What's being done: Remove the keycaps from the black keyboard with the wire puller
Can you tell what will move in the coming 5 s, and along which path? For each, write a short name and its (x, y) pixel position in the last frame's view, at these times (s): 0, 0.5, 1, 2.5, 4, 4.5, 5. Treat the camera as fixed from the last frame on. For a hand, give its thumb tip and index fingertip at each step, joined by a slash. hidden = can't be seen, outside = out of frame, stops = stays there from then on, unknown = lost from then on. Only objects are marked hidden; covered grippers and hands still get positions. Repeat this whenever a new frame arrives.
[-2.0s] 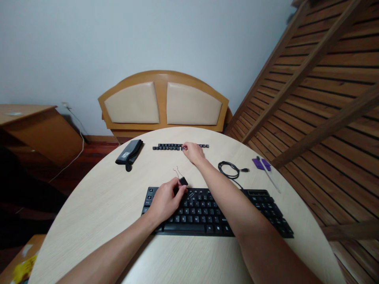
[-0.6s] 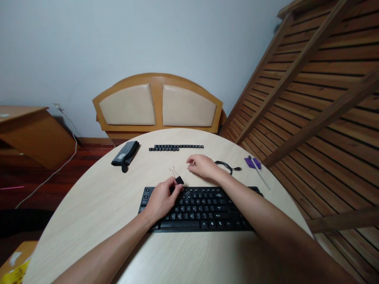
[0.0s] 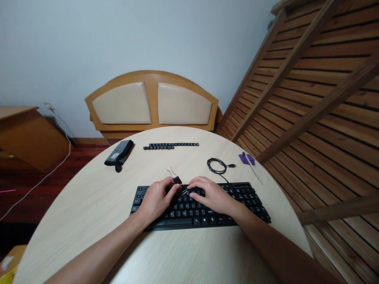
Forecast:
wire keycap puller with black handle: (176, 180) (176, 179) (183, 188) (177, 180) stops
black keycap: hidden hidden hidden (183, 191) (179, 150) (176, 146) (175, 147)
right hand: (191, 195)/(187, 190) (189, 195)/(186, 192) (189, 195)/(186, 192) (186, 200)/(184, 193) (183, 151)/(180, 149) (179, 147)/(177, 145) (177, 148)/(175, 146)

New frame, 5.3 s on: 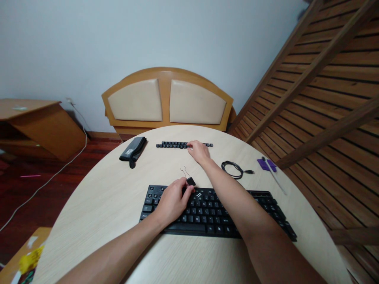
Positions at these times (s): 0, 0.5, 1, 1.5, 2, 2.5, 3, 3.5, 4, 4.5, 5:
wire keycap puller with black handle: (190, 181) (190, 182) (190, 182) (189, 181) (187, 182) (188, 187) (191, 194) (189, 184) stops
black keyboard: (213, 211) (213, 211) (211, 212) (203, 215) stops
left hand: (193, 186)/(192, 191) (193, 186)/(192, 191) (193, 186)/(192, 191) (190, 186)/(189, 191) (191, 186)/(190, 192) (190, 191)/(189, 197) (193, 199)/(192, 202) (192, 189)/(191, 196) stops
right hand: (189, 148)/(187, 145) (191, 149)/(188, 144) (210, 202)/(202, 184) (201, 213)/(193, 191) (198, 211)/(192, 194) (197, 211)/(193, 195) (198, 210)/(193, 195) (197, 207)/(195, 200) (197, 205)/(195, 198) (196, 206)/(194, 200) (196, 208)/(195, 202)

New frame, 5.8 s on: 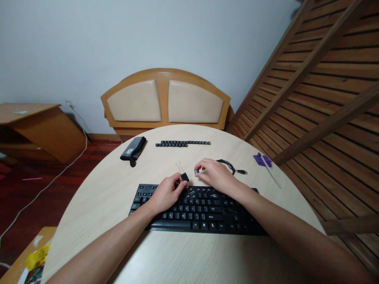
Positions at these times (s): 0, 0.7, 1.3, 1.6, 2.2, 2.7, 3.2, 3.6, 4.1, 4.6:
black keycap: (196, 171) (191, 145) stops
right hand: (197, 174)/(196, 171) (192, 147)/(190, 145) (191, 146)/(189, 144) (191, 146)/(189, 143) (200, 186)/(197, 177) (204, 203)/(195, 189) (203, 202)/(195, 189) (203, 201)/(195, 188) (203, 200)/(197, 190) (203, 200)/(197, 191)

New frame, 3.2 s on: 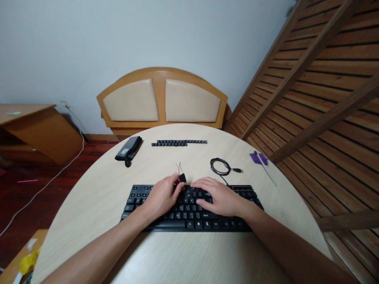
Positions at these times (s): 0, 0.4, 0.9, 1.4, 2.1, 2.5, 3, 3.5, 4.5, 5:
wire keycap puller with black handle: (182, 178) (184, 178) (183, 177) (184, 179) (191, 188) (190, 186) (190, 184) (185, 179) stops
left hand: (183, 183)/(181, 187) (186, 183)/(185, 189) (186, 181)/(186, 187) (187, 183)/(188, 189) (192, 192)/(194, 193) (190, 189)/(191, 192) (190, 187)/(188, 194) (188, 183)/(189, 189) stops
right hand: (198, 201)/(190, 188) (198, 201)/(190, 187) (198, 200)/(192, 189) (198, 200)/(193, 190) (197, 199)/(193, 192) (195, 196)/(193, 192) (195, 195)/(193, 192) (196, 194)/(192, 190) (193, 199)/(191, 193) (196, 188)/(196, 184)

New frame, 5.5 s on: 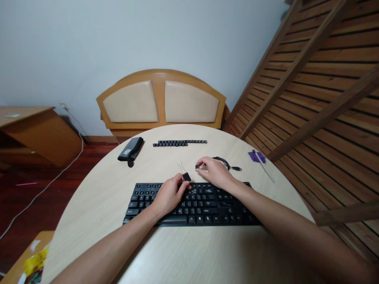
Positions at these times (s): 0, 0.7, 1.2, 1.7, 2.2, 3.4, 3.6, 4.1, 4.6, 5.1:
wire keycap puller with black handle: (186, 177) (186, 177) (186, 176) (186, 177) (187, 176) (187, 177) (187, 177) (187, 178) (190, 181) (196, 187)
black keycap: (197, 167) (193, 143) stops
left hand: (189, 182)/(189, 187) (189, 181)/(189, 187) (189, 182)/(189, 187) (189, 182)/(189, 187) (189, 182)/(189, 187) (189, 182)/(188, 188) (189, 181)/(188, 186) (190, 182)/(191, 187) (192, 185)/(191, 191) (195, 191)/(194, 196)
right hand: (197, 170)/(197, 166) (193, 145)/(192, 143) (191, 145)/(189, 143) (191, 145)/(189, 143) (195, 156)/(193, 146) (203, 196)/(196, 189) (201, 196)/(194, 189) (201, 196)/(195, 189) (201, 195)/(195, 190) (201, 196)/(196, 192)

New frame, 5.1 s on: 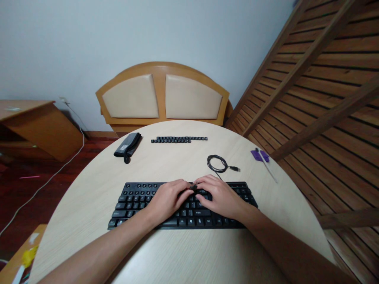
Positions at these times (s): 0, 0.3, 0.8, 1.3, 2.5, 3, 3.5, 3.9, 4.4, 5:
wire keycap puller with black handle: (193, 186) (193, 186) (190, 180) (186, 175) (188, 179) (188, 178) (186, 176) stops
black keycap: hidden hidden hidden hidden (195, 193) (192, 194) (195, 187) (197, 181) (194, 142) (194, 141)
left hand: (192, 190)/(191, 195) (193, 190)/(191, 195) (190, 184)/(188, 191) (189, 179)/(186, 186) (191, 184)/(190, 191) (190, 184)/(188, 190) (189, 182)/(188, 188) stops
right hand: (198, 195)/(193, 190) (197, 194)/(193, 190) (195, 193)/(193, 190) (194, 191)/(192, 189) (195, 199)/(195, 190) (192, 199)/(190, 194) (196, 188)/(194, 187) (197, 184)/(195, 177) (195, 144)/(193, 141) (195, 142)/(194, 140)

